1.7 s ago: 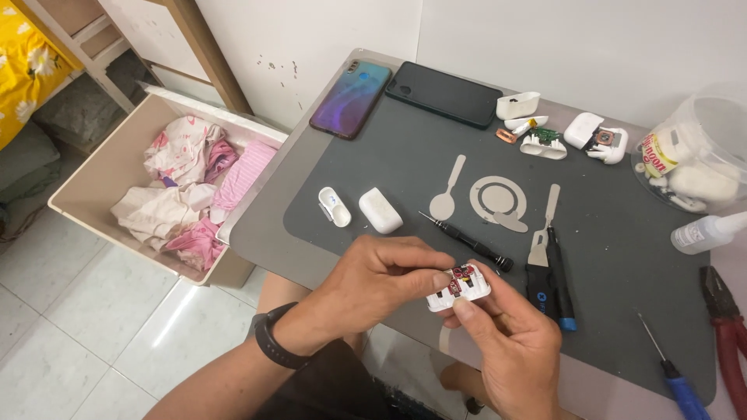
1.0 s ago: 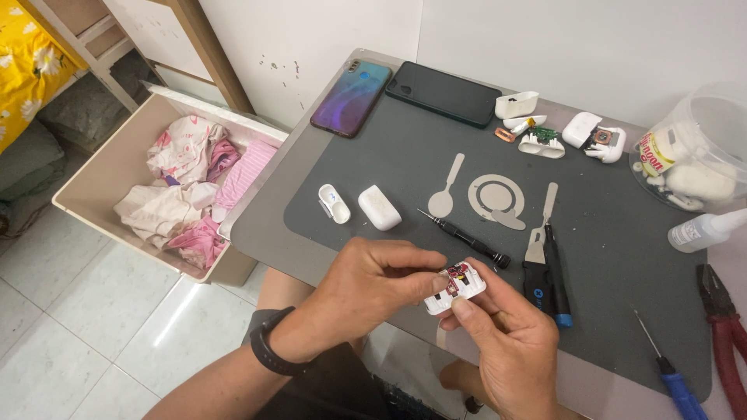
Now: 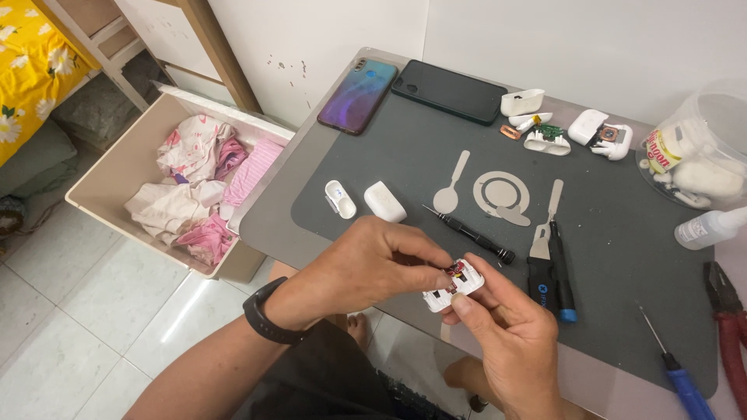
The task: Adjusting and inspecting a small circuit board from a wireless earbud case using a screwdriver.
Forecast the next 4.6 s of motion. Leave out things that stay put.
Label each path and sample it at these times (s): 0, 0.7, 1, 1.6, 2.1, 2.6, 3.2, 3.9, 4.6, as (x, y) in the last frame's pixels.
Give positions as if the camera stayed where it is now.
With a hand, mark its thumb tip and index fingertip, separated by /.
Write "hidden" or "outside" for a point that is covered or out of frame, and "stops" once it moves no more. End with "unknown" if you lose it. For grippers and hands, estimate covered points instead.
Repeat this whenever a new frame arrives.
white earbud case insert with red circuit board: (455, 286) (454, 289) (452, 291) (455, 291) (455, 293) (461, 292) (463, 290) (448, 312) (437, 311)
left hand: (450, 280)/(457, 276) (451, 283)/(456, 282) (447, 285)/(454, 284) (450, 285)/(457, 287) (449, 287)/(460, 287) (452, 291)/(464, 283) (451, 329)/(471, 271) (426, 318)/(453, 288) (424, 326)/(420, 300)
right hand: (460, 301)/(468, 258) (456, 305)/(470, 262) (455, 306)/(468, 263) (457, 306)/(471, 263) (457, 308)/(473, 264) (458, 310)/(477, 267) (463, 304)/(482, 264) (462, 328)/(467, 287) (457, 303)/(461, 288)

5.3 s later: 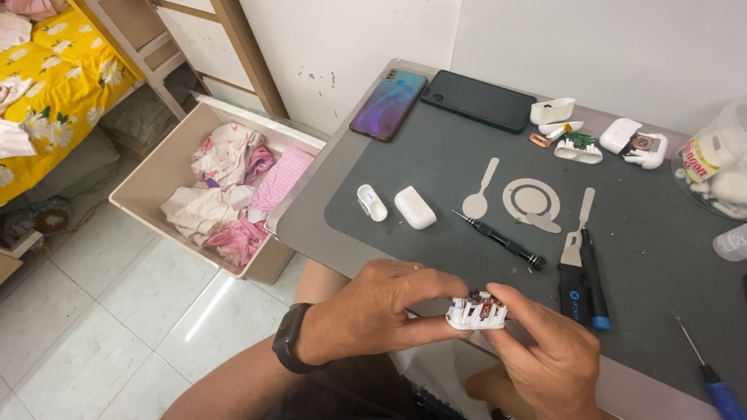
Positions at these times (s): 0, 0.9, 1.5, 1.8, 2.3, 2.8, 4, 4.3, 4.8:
white earbud case insert with red circuit board: (476, 312) (522, 328) (527, 351) (477, 327) (478, 318) (473, 318) (478, 313) stops
left hand: (467, 328)/(462, 296) (520, 329)/(529, 318) (526, 339)/(524, 333) (456, 328)/(464, 308) (477, 311)/(479, 288) (475, 311)/(485, 289) (469, 316)/(469, 294) (473, 321)/(479, 293) (476, 320)/(477, 298)
right hand: (487, 313)/(497, 291) (472, 347)/(475, 326) (490, 341)/(490, 317) (493, 343)/(503, 312) (468, 325)/(492, 308) (471, 312)/(482, 307) (489, 317)/(505, 303) (487, 310)/(503, 303) (494, 309)/(504, 301)

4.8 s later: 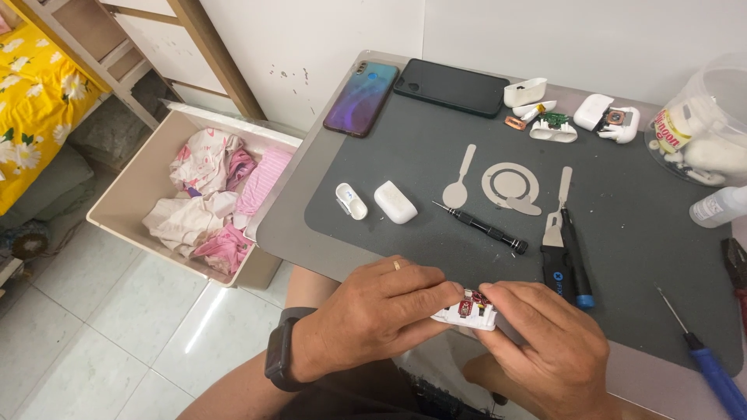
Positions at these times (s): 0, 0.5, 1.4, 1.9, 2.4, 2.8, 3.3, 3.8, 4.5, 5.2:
white earbud case insert with red circuit board: (466, 309) (462, 309) (456, 259) (448, 254) (442, 259) (446, 267) (456, 257) (458, 257) (447, 255) (449, 253)
black precision screwdriver: (483, 228) (483, 228) (483, 228) (483, 228) (483, 228) (483, 228) (483, 228) (483, 228) (481, 230) (566, 223)
left hand: (459, 316)/(458, 294) (452, 319)/(454, 287) (444, 266)/(449, 253) (445, 272)/(451, 251) (440, 288)/(448, 239) (431, 292)/(447, 243) (444, 280)/(454, 257) (455, 279)/(457, 262) (449, 273)/(448, 262) (452, 269)/(449, 260)
right hand: (478, 302)/(486, 293) (485, 301)/(486, 291) (477, 281)/(486, 263) (478, 296)/(483, 268) (485, 281)/(462, 268) (476, 300)/(476, 299) (633, 344)/(634, 330) (580, 286)/(605, 253) (510, 240)/(492, 233) (563, 222)/(566, 188)

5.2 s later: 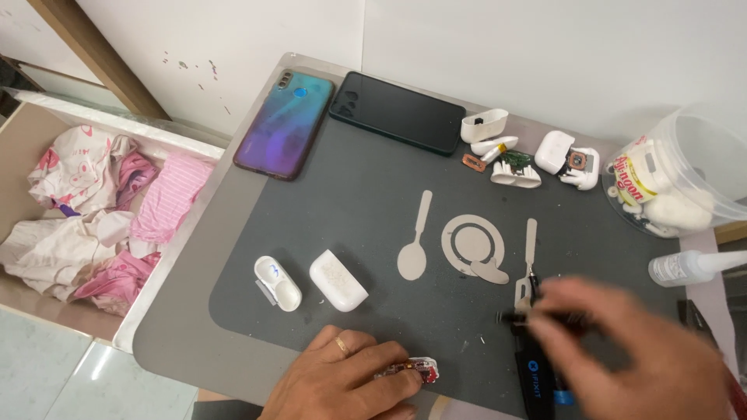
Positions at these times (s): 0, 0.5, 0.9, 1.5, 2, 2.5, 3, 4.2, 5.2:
black precision screwdriver: (549, 317) (539, 254) (534, 253) (530, 253) (556, 280) (561, 352) (534, 380) (506, 394) (515, 382)
left hand: (421, 401)/(413, 377) (425, 398)/(417, 378) (423, 399)/(417, 376) (423, 403)/(417, 377) (421, 394)/(416, 381) (415, 402)/(421, 379) (417, 401)/(420, 378) (411, 387)/(420, 372) (411, 388)/(421, 373)
right hand: (544, 315)/(548, 273) (533, 241)/(554, 214) (526, 243)/(543, 213) (525, 244)/(544, 208) (555, 266)/(595, 226) (559, 352)/(607, 287) (530, 396)/(543, 312) (486, 377)/(504, 342) (500, 360)/(522, 314)

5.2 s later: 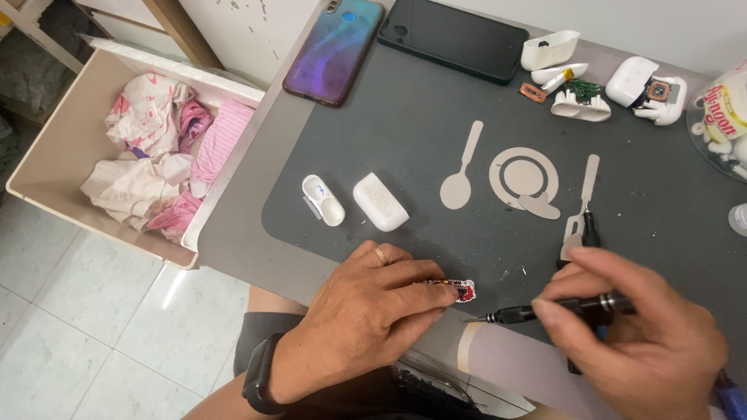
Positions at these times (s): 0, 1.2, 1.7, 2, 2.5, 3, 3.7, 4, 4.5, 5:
black precision screwdriver: (558, 309) (577, 295) (571, 293) (572, 293) (552, 332) (531, 341) (519, 339) (523, 346) (527, 341) (557, 321)
right hand: (542, 290)/(574, 243) (580, 275)/(628, 233) (574, 274)/(624, 231) (575, 276)/(620, 231) (550, 329)/(561, 300) (539, 340)/(553, 342) (526, 344)/(537, 350) (531, 340)/(543, 355) (531, 341)/(544, 358) (547, 345)/(562, 343)

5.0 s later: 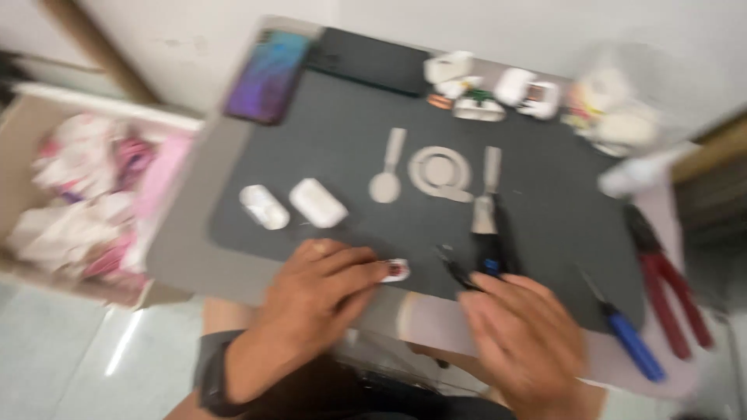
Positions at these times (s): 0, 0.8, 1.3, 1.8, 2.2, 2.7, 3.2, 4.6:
white earbud case insert with red circuit board: (393, 271) (372, 269) (374, 267) (368, 270) (374, 270) (369, 273) (383, 263) (370, 258)
black precision screwdriver: (465, 278) (500, 365) stops
left hand: (376, 282)/(388, 269) (366, 276)/(383, 261) (362, 273)/(384, 262) (359, 274)/(382, 262) (363, 285)/(370, 265) (357, 286)/(361, 279) (366, 279)/(384, 272) (356, 273)/(365, 269)
right hand: (464, 302)/(474, 297) (400, 266)/(396, 274) (392, 338)/(400, 295) (403, 272)/(413, 301) (393, 280)/(407, 246) (386, 276)/(385, 246) (396, 261)/(393, 236) (388, 268)/(386, 269)

